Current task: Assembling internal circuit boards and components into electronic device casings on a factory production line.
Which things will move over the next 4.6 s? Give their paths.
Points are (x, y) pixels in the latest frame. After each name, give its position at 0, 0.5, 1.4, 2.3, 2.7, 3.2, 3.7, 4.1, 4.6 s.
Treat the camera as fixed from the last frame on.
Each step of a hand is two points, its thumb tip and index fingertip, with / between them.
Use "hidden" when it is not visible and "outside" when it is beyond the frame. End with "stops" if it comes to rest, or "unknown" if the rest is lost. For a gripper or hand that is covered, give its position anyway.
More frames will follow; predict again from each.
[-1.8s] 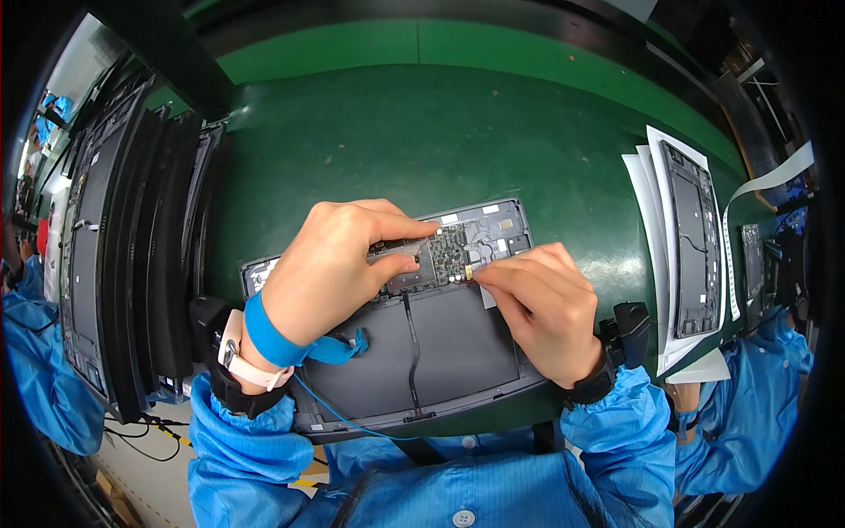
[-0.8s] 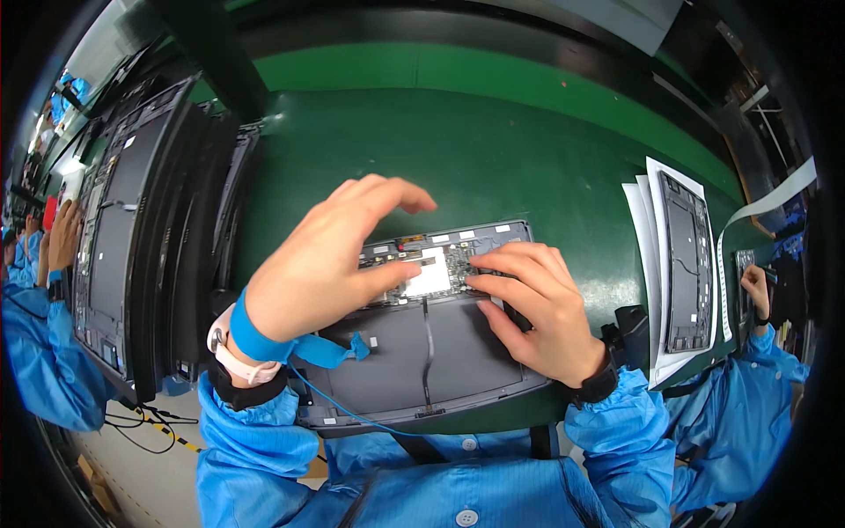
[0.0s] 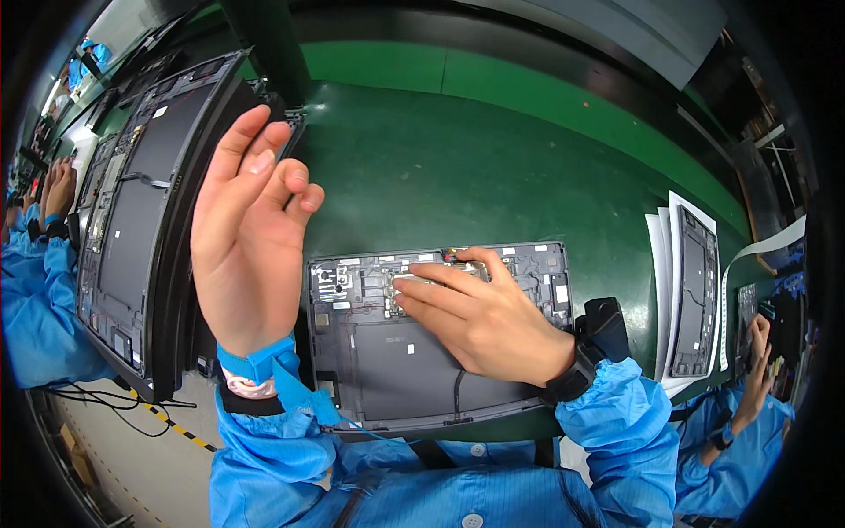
dark grey tablet casing: (436, 341) (441, 346) (441, 346) (441, 346) (444, 338) (504, 111) (428, 35) (398, 14) (398, 14)
circuit board with metal shield: (429, 288) (444, 290) (414, 289) (447, 291) (434, 290) (517, 83) (432, 40) (403, 35) (403, 35)
left hand: (250, 161)/(263, 110) (330, 170)/(330, 121) (300, 161)/(303, 117) (304, 161)/(304, 120) (307, 166)/(305, 123) (370, 173)/(363, 134) (439, 240)/(444, 207) (434, 154)/(434, 143) (442, 122)/(437, 119)
right hand: (440, 327)/(412, 299) (513, 296)/(502, 271) (400, 316)/(396, 297) (597, 343)/(578, 318) (565, 329)/(541, 314) (596, 154)/(576, 145) (499, 45)/(519, 45) (426, 94)/(420, 74) (454, 120)/(446, 108)

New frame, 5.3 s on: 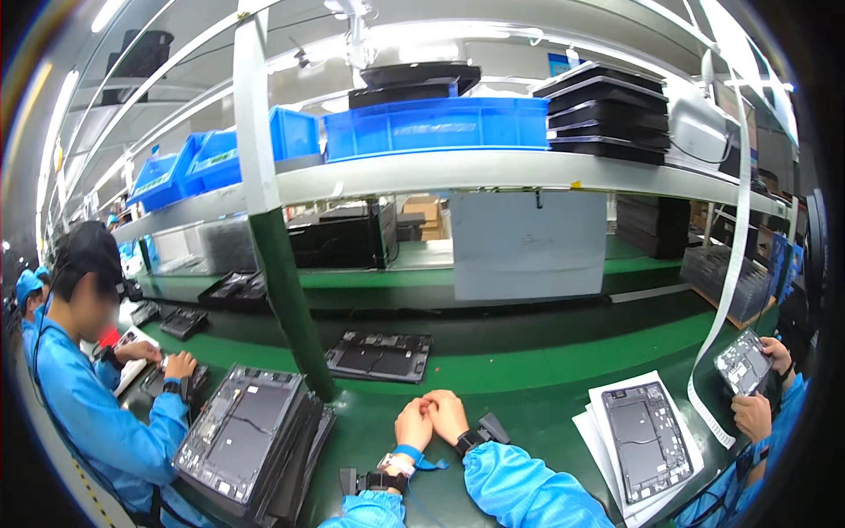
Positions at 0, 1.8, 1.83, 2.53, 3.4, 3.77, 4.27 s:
left hand: (427, 409)/(427, 404) (418, 416)/(409, 398) (418, 415)/(409, 398) (420, 412)/(412, 394) (421, 413)/(408, 397) (421, 413)/(407, 400) unknown

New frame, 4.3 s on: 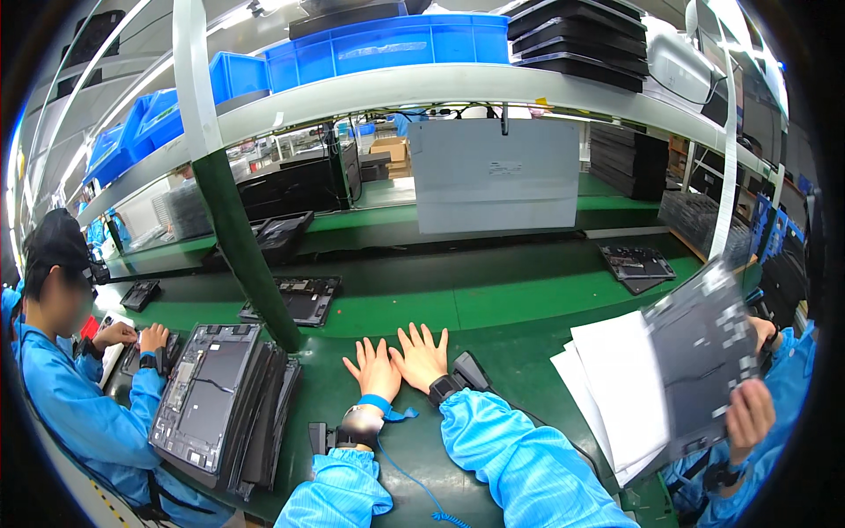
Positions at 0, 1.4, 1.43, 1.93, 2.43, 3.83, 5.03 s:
dark grey tablet casing: (636, 263) (636, 263) (636, 263) (583, 234) (493, 265) (427, 475) (437, 478)
circuit board with metal shield: hidden hidden hidden hidden (544, 300) (400, 482) (402, 486)
right hand: (392, 351)/(401, 329) (612, 294)/(597, 286) (611, 295)/(596, 289) (599, 290)/(598, 286) (515, 332)/(511, 321) (525, 461)/(522, 453) (484, 453)/(481, 448)

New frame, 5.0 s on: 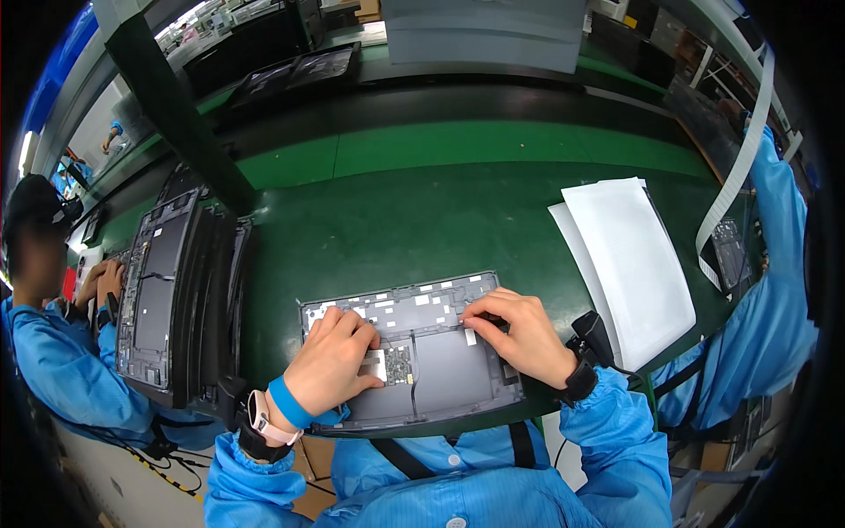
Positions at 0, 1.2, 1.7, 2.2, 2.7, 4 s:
circuit board with metal shield: (376, 366) (434, 322) (436, 325) (435, 327) (434, 329) (425, 321)
left hand: (376, 383)/(374, 348) (435, 306)/(424, 304) (436, 313)/(424, 308) (435, 317)/(422, 313) (435, 318)/(427, 312) (435, 302)/(430, 290)
right hand: (469, 323)/(466, 316) (474, 311)/(472, 304) (475, 307)/(475, 301) (476, 311)/(474, 304) (473, 313)/(472, 306) (473, 441)/(455, 433)

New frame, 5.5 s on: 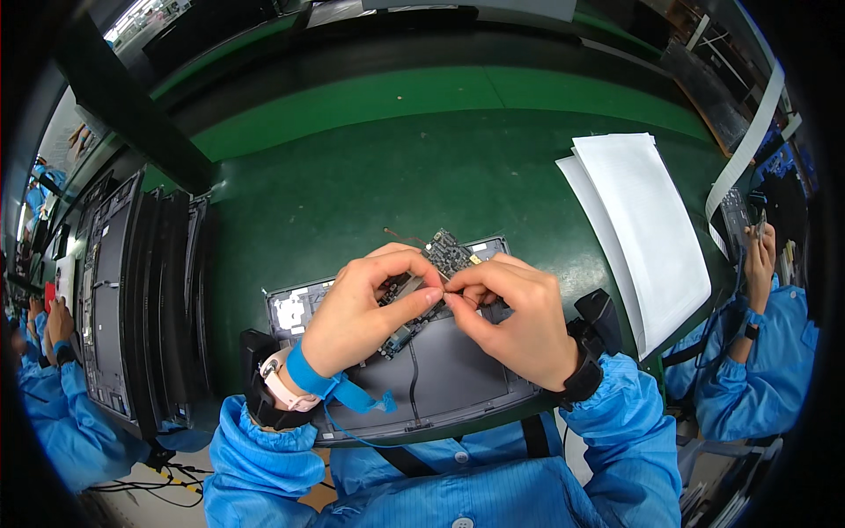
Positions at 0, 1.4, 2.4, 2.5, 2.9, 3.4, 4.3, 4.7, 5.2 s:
circuit board with metal shield: (422, 290) (435, 308) (436, 301) (436, 302) (436, 301) (436, 302) (418, 293) (400, 288) (405, 291)
left hand: (437, 298)/(436, 285) (434, 302)/(435, 282) (432, 302)/(434, 240) (433, 303)/(436, 238) (433, 304)/(436, 238) (432, 307)/(435, 245) (411, 305)/(424, 240) (394, 289)/(417, 251) (402, 291)/(427, 256)
right hand: (457, 298)/(461, 295) (483, 284)/(486, 278) (487, 284)/(487, 278) (488, 284)/(487, 278) (488, 282)/(488, 277) (487, 285)/(488, 278) (480, 284)/(483, 277) (467, 303)/(463, 296) (471, 305)/(469, 298)

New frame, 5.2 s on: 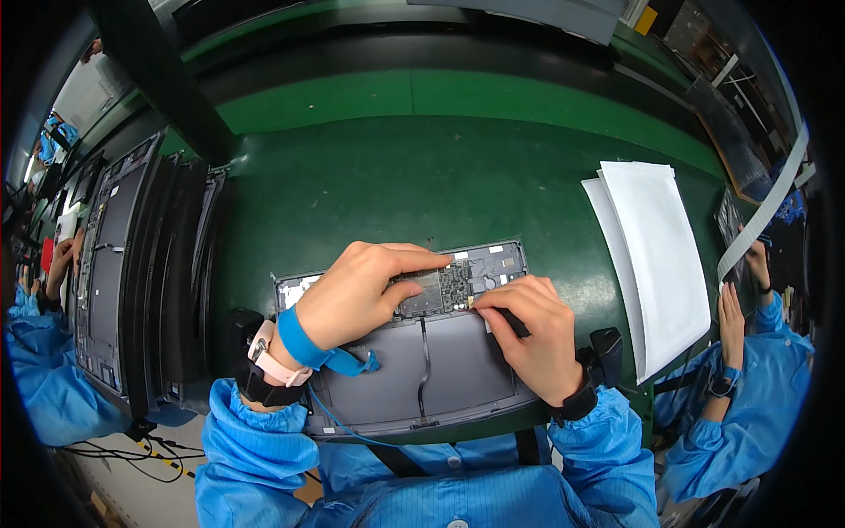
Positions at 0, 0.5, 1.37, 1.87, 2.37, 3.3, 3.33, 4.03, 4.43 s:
left hand: (420, 290)/(449, 257) (418, 290)/(444, 257) (416, 309)/(445, 267) (415, 304)/(445, 266) (412, 305)/(441, 271) (409, 296)/(435, 265) (404, 292)/(427, 261) (377, 306)/(393, 243) (375, 306)/(392, 255)
right hand: (486, 311)/(485, 305) (486, 312)/(485, 303) (487, 315)/(483, 305) (488, 311)/(491, 304) (556, 333)/(560, 316) (560, 342)/(548, 306) (561, 342)/(547, 305) (455, 340)/(443, 296) (455, 346)/(442, 300)

